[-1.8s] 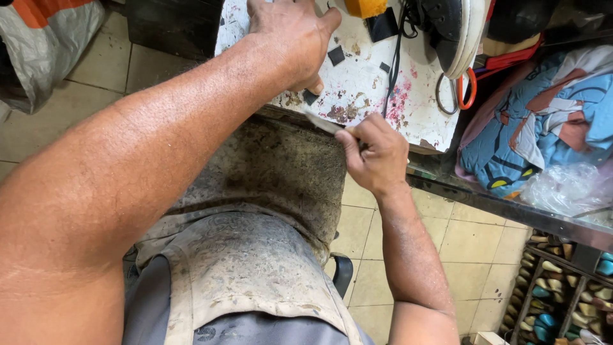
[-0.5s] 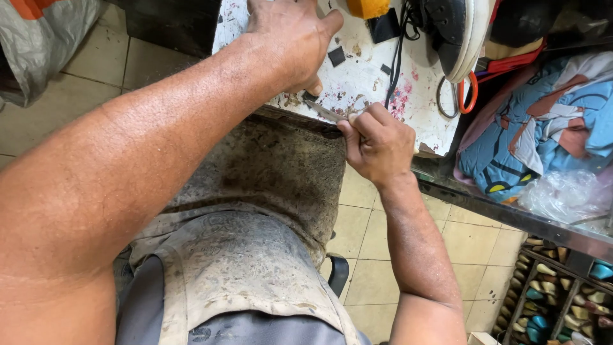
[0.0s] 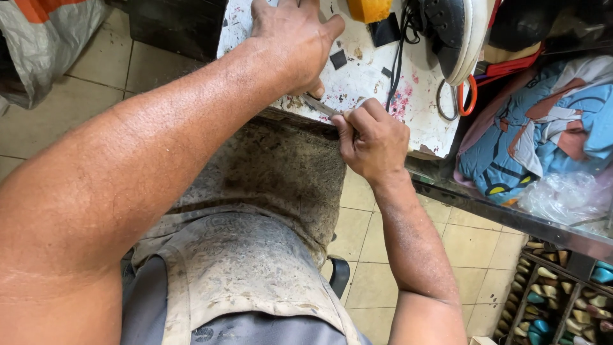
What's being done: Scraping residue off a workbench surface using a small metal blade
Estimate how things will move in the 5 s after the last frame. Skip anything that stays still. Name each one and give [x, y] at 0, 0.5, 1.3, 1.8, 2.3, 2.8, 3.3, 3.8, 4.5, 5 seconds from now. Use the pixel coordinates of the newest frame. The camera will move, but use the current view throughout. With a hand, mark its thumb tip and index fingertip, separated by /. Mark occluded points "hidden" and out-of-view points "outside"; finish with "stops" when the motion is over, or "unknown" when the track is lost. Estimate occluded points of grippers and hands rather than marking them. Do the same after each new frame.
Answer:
small knife with pale handle: [339, 116] [338, 115] [341, 199] [347, 199] [351, 198] [334, 227] [359, 221] [349, 234] [384, 168] [351, 120]
small black square patch: [312, 96] [321, 99] [338, 105] stops
small black square patch: [338, 59] [338, 59] [338, 59] [338, 59] [338, 59] [338, 59] [332, 69] [326, 79] [325, 99] [320, 91]
left hand: [324, 96]/[331, 28] [325, 95]/[333, 29] [298, 51]/[302, 49] [308, 11]/[310, 12] [354, 130]/[359, 103] [266, 153]/[269, 152] [337, 54]/[352, 57] [311, 70]/[334, 69] [323, 90]/[323, 65] [341, 93]/[322, 43]
right hand: [337, 115]/[352, 127] [339, 117]/[353, 129] [342, 207]/[344, 211] [348, 208]/[347, 201] [351, 212]/[347, 200] [335, 237]/[332, 227] [360, 234]/[356, 226] [352, 245]/[349, 237] [389, 176]/[382, 171] [355, 125]/[360, 123]

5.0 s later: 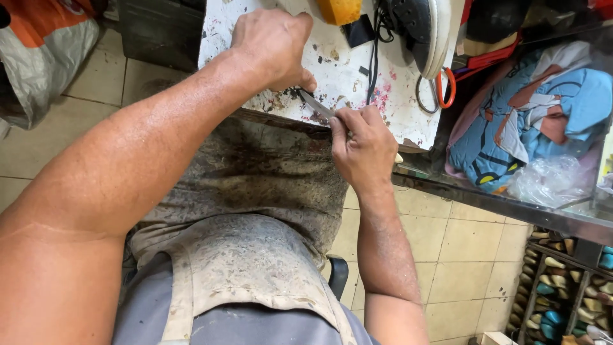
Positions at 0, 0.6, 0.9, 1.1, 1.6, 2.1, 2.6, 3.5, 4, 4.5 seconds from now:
small knife with pale handle: [329, 114] [323, 112] [323, 111] [322, 111] [323, 108] [320, 107] [323, 107] [337, 129] [321, 114] [319, 116]
left hand: [318, 90]/[297, 42] [320, 92]/[309, 21] [317, 94]/[308, 34] [318, 95]/[307, 39] [317, 95]/[311, 40] [316, 95]/[310, 47] stops
right hand: [332, 119]/[337, 117] [325, 118]/[334, 119] [325, 116]/[335, 122] [326, 116]/[337, 124] [328, 113]/[337, 118] [325, 112]/[336, 120] [326, 111]/[337, 123] [338, 132]/[346, 138] [322, 118]/[334, 123] [322, 117]/[333, 123]

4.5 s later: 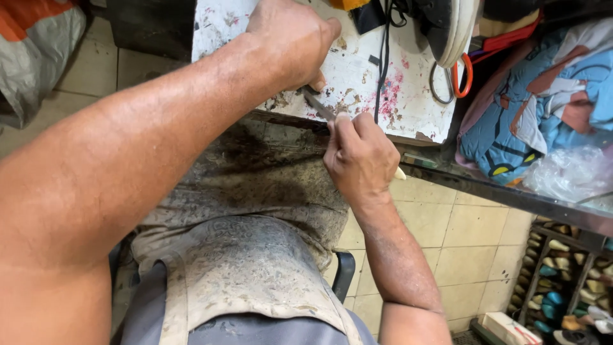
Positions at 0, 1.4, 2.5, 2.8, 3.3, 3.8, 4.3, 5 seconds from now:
small knife with pale handle: [328, 114] [348, 137] [325, 105] [324, 103] [325, 103] [327, 109] [340, 123] [348, 117]
left hand: [322, 88]/[317, 38] [321, 87]/[303, 61] [321, 93]/[302, 44] [322, 95]/[307, 47] [320, 92]/[308, 45] [319, 88]/[311, 40] [319, 88]/[313, 38] [323, 105]/[319, 42]
right hand: [330, 115]/[342, 121] [357, 146]/[355, 146] [327, 108]/[338, 118] [330, 107]/[336, 121] [329, 107]/[337, 118] [328, 111]/[340, 119] [346, 128]/[353, 134] [360, 114]/[365, 125]

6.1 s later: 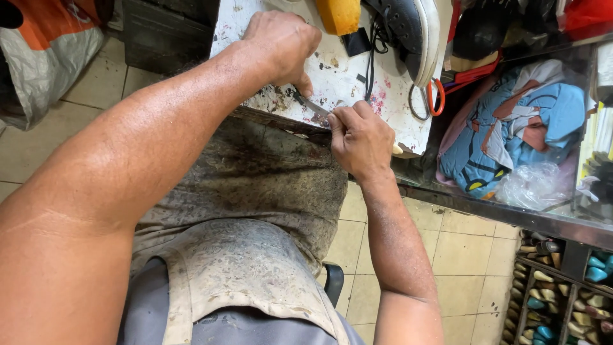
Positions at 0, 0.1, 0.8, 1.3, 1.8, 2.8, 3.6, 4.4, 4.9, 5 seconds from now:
small knife with pale handle: [324, 113] [322, 113] [318, 105] [315, 101] [317, 108] [315, 106] [337, 129] [336, 119] [331, 121] [330, 117]
left hand: [315, 100]/[300, 57] [316, 100]/[302, 58] [313, 97]/[307, 55] [313, 98]/[306, 57] [312, 98]/[307, 58] [313, 97]/[310, 52] [310, 106]/[313, 59] [316, 101]/[309, 60] [314, 101]/[308, 40] [311, 101]/[311, 36]
right hand: [330, 115]/[335, 118] [328, 115]/[333, 117] [320, 109]/[331, 116] [318, 107]/[328, 112] [318, 109]/[328, 115] [321, 109]/[331, 115] [340, 128]/[351, 135] [356, 124]/[347, 125] [336, 122]/[345, 131] [334, 117]/[342, 125]

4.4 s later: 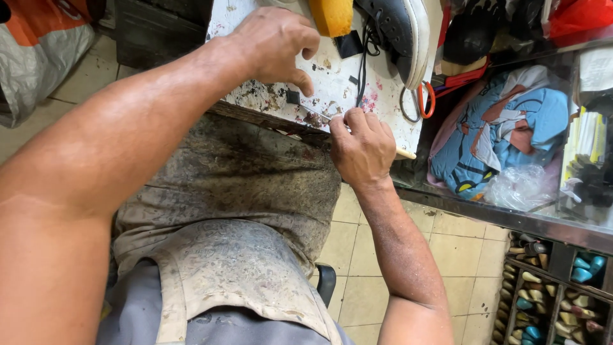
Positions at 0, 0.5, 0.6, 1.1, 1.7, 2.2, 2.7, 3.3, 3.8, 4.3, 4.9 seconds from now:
small knife with pale handle: [329, 119] [325, 121] [323, 116] [316, 111] [311, 104] [309, 106] [315, 113] [310, 106] [308, 105] [309, 111] [312, 113]
left hand: [309, 101]/[303, 60] [307, 101]/[302, 41] [305, 101]/[305, 36] [305, 97]/[298, 43] [305, 97]/[301, 39] [301, 96]/[301, 46] [304, 98]/[303, 49] [304, 97]/[309, 34] [304, 95]/[305, 42] stops
right hand: [348, 123]/[340, 124] [329, 122]/[337, 131] [327, 117]/[335, 124] [322, 109]/[328, 116] [316, 106]/[327, 114] [312, 103]/[322, 111] [320, 113]/[331, 121] [314, 107]/[322, 112] [312, 107]/[322, 114] [317, 113]/[329, 123] [314, 110]/[323, 118]

